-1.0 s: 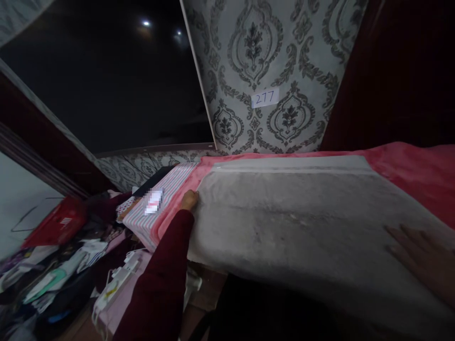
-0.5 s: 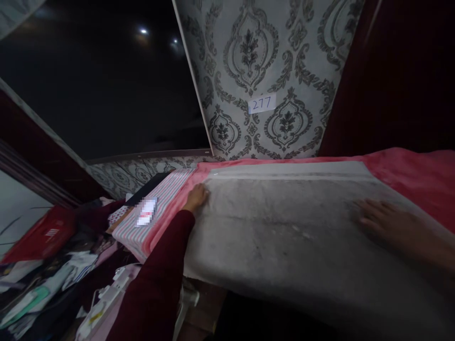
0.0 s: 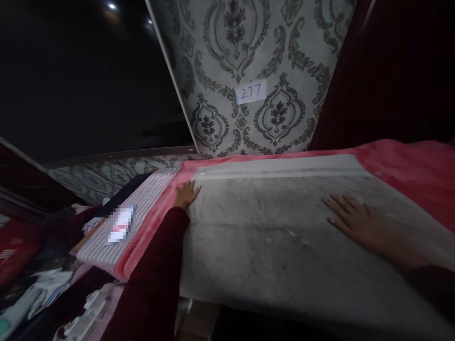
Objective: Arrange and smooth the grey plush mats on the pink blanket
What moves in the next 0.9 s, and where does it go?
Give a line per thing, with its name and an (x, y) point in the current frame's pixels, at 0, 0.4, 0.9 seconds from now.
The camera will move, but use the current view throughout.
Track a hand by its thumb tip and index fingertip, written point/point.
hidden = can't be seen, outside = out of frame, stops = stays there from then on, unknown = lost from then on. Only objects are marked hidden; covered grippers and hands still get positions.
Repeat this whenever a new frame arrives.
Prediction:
left hand: (199, 188)/(195, 182) (212, 192)/(206, 187) (250, 236)/(249, 217)
right hand: (330, 218)/(323, 200) (329, 215)/(324, 198) (302, 242)/(295, 222)

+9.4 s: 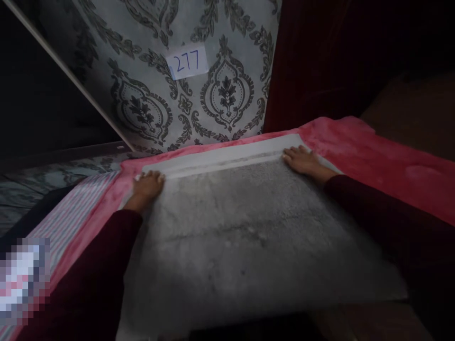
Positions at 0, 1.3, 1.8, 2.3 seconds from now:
left hand: (173, 180)/(168, 171) (102, 267)/(101, 257) (107, 268)/(110, 256) (93, 281)/(99, 262)

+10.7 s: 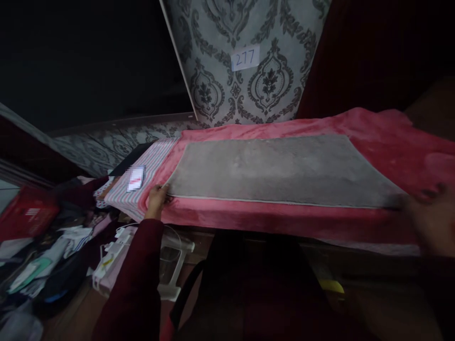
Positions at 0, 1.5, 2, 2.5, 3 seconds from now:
grey plush mat: (267, 170) (256, 169) stops
right hand: (387, 185)/(406, 179) (266, 197)/(257, 192) (351, 198)/(338, 186) (349, 192)/(339, 186) (291, 186)/(289, 173)

